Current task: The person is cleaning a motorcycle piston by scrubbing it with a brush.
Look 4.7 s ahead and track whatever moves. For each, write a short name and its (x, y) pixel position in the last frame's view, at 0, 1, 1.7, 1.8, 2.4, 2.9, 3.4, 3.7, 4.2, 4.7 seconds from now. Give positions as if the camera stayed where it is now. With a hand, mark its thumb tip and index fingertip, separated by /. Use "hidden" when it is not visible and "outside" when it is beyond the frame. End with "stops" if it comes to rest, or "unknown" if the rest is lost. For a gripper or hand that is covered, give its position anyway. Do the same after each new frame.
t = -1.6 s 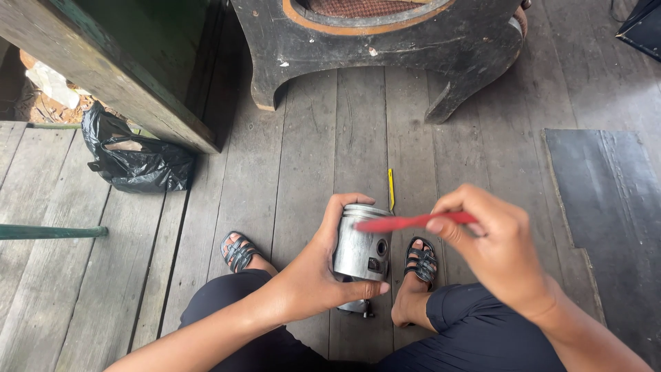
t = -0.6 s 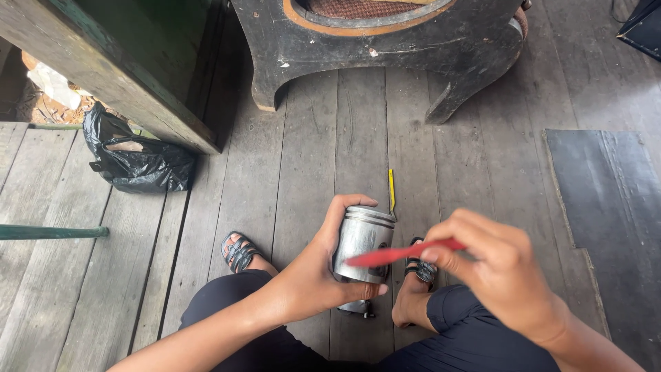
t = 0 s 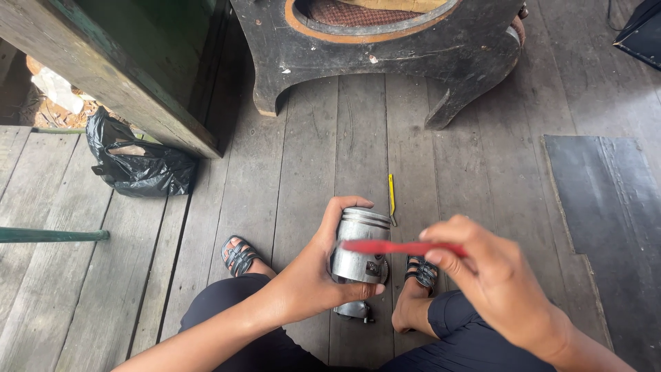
red-handled wire brush: (405, 248) (405, 239) (391, 262) (404, 234) (399, 254) (398, 253) (409, 231) (391, 265) (411, 240) (410, 233)
right hand: (431, 259)/(428, 236) (433, 258)/(416, 239) (423, 269)/(404, 250) (431, 254)/(415, 235) (429, 271)/(410, 250) (429, 266)/(412, 249) (436, 250)/(419, 230) (425, 275)/(405, 255) (437, 260)/(420, 240) (437, 256)/(422, 238)

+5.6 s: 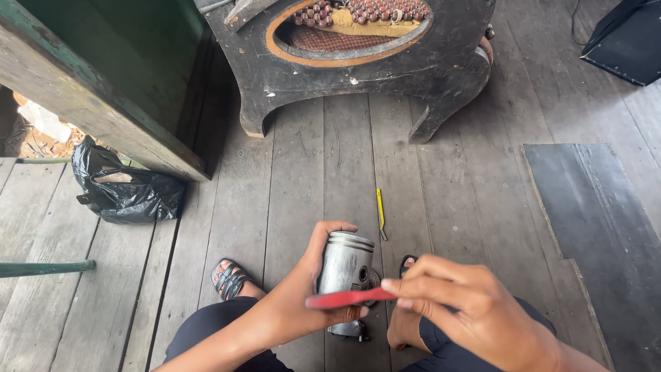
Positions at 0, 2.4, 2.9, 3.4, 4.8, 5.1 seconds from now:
silver motorcycle piston: (345, 267) (398, 262) (405, 255) (407, 257) (363, 317) (355, 314)
red-handled wire brush: (369, 296) (377, 203) (377, 203) (377, 203) (421, 273) (407, 330)
right hand: (411, 301)/(390, 282) (432, 236)/(390, 249) (438, 230)/(409, 255) (438, 231)/(414, 261) (437, 287)/(424, 265) (433, 329)/(424, 309)

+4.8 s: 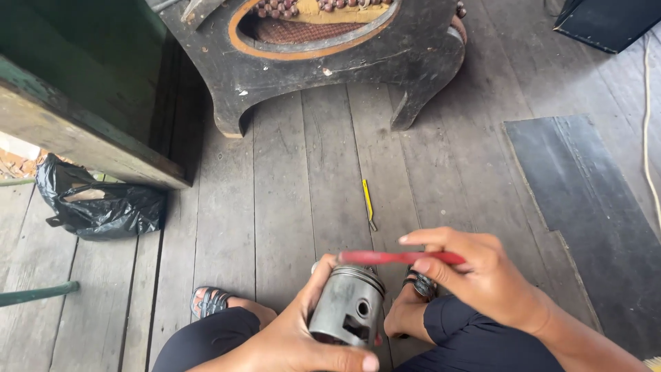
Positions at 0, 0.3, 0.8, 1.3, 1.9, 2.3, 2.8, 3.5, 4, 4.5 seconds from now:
silver motorcycle piston: (347, 308) (338, 307) (327, 302) (322, 304) (323, 295) (326, 294) (328, 291) (332, 290) (331, 282) (328, 283)
red-handled wire brush: (403, 257) (391, 318) (396, 271) (379, 292) (387, 261) (388, 255) (381, 286) (376, 293) (387, 263) (379, 285)
left hand: (365, 357)/(366, 264) (364, 364)/(356, 257) (355, 355)/(345, 253) (349, 360)/(343, 258) (350, 350)/(340, 253) (352, 348)/(343, 252) (355, 347)/(346, 250) (359, 345)/(350, 248) (358, 338)/(351, 244) (355, 338)/(347, 245)
right hand: (421, 270)/(407, 249) (420, 312)/(408, 294) (420, 285)/(408, 268) (408, 298)/(393, 281) (414, 273)/(399, 254) (417, 269)/(401, 252) (412, 293)/(396, 274) (408, 293)/(394, 274) (410, 279)/(402, 261) (408, 290)/(398, 273)

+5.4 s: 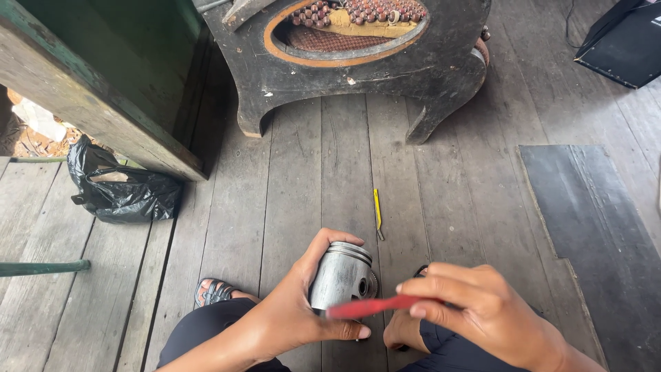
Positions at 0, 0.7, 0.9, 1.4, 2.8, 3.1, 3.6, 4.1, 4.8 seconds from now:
red-handled wire brush: (388, 304) (386, 309) (398, 263) (389, 292) (394, 276) (390, 286) (393, 276) (391, 280) (394, 274)
right hand: (414, 308)/(406, 291) (414, 308)/(404, 291) (418, 285)/(408, 270) (417, 299)/(407, 281) (420, 289)/(413, 269) stops

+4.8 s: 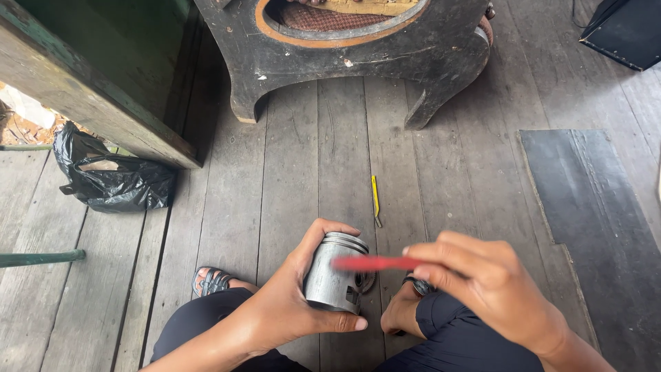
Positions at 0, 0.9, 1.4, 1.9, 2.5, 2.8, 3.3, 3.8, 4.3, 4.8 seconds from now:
red-handled wire brush: (393, 263) (389, 277) (393, 264) (395, 251) (386, 278) (381, 289) (395, 244) (384, 279) (396, 249) (380, 289)
right hand: (418, 278)/(409, 258) (418, 285)/(408, 266) (419, 281)/(408, 261) (422, 270)/(412, 252) (415, 287)/(406, 268) (412, 291)/(401, 271) (417, 267)/(408, 249) (414, 287)/(402, 273) (419, 271)/(409, 254) (411, 292)/(400, 272)

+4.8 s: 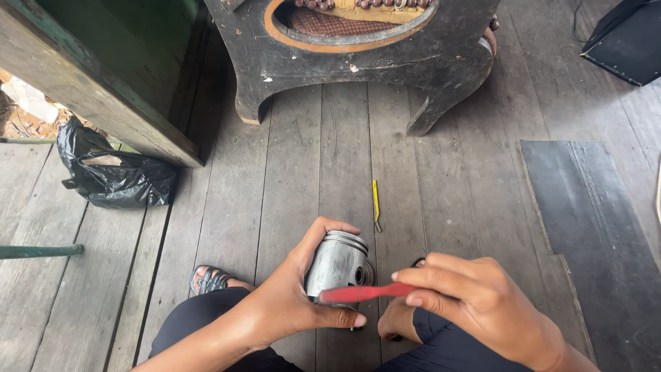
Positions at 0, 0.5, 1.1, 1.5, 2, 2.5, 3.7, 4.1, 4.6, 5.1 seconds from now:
silver motorcycle piston: (336, 270) (334, 266) (336, 267) (337, 268) (337, 268) (335, 265) (355, 335) outside outside outside
red-handled wire brush: (381, 291) (398, 247) (390, 255) (394, 245) (383, 278) (389, 256) (550, 181) (505, 215) (529, 196) (533, 191)
left hand: (358, 327)/(357, 236) (358, 324)/(358, 235) (359, 324)/(358, 235) (358, 324)/(359, 235) (359, 325)/(359, 235) (357, 323)/(357, 234) outside/(384, 277) outside outside outside
right hand: (412, 295)/(401, 274) (415, 272)/(405, 257) (414, 270)/(403, 254) (412, 268)/(401, 253) (412, 285)/(400, 269) (414, 277)/(403, 258) (522, 195)/(528, 199) (475, 219)/(498, 225) (527, 205)/(512, 202) (523, 202)/(507, 180)

